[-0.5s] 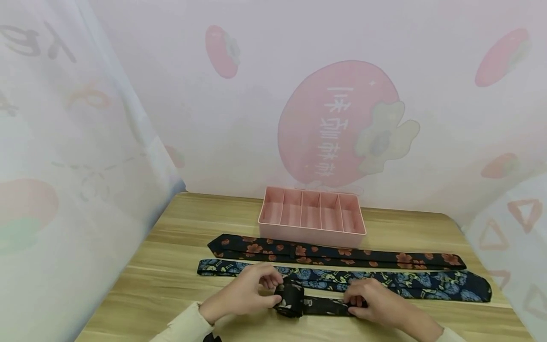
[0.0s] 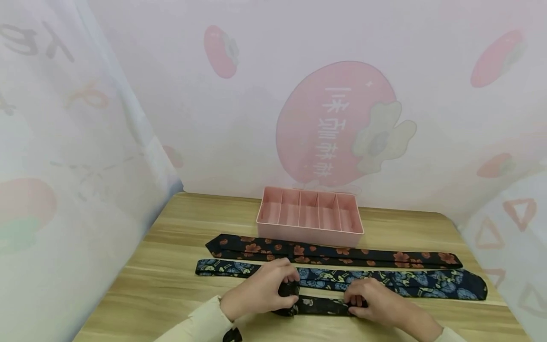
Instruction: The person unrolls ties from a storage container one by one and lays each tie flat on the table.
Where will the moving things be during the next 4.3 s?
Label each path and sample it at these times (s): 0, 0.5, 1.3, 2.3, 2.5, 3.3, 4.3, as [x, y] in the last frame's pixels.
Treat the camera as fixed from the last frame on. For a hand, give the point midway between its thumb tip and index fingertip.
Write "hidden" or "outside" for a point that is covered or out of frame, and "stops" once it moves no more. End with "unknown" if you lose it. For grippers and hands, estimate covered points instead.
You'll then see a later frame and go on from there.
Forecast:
black tie with cream floral pattern: [306, 305] [305, 308] [321, 310] [319, 309] [322, 309] [316, 309] [323, 311]
left hand: [292, 289] [277, 292] [301, 293] [286, 287] [296, 291] [267, 290] [279, 292]
right hand: [337, 306] [349, 309] [363, 310] [377, 311] [377, 310] [380, 311] [386, 313]

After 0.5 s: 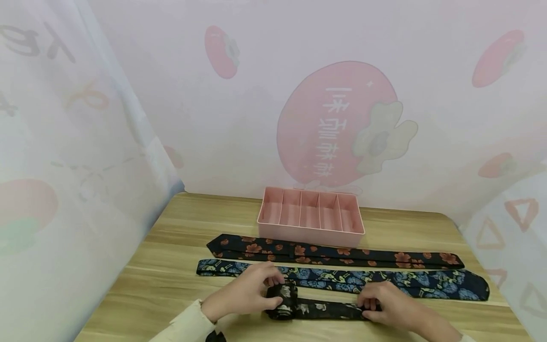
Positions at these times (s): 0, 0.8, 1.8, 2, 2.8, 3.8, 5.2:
black tie with cream floral pattern: [306, 308] [322, 310] [320, 309] [323, 310] [317, 309] [324, 311] [325, 311]
left hand: [277, 292] [302, 293] [287, 287] [297, 291] [268, 290] [280, 292] [271, 291]
right hand: [350, 309] [364, 310] [378, 311] [378, 311] [381, 311] [387, 313] [398, 314]

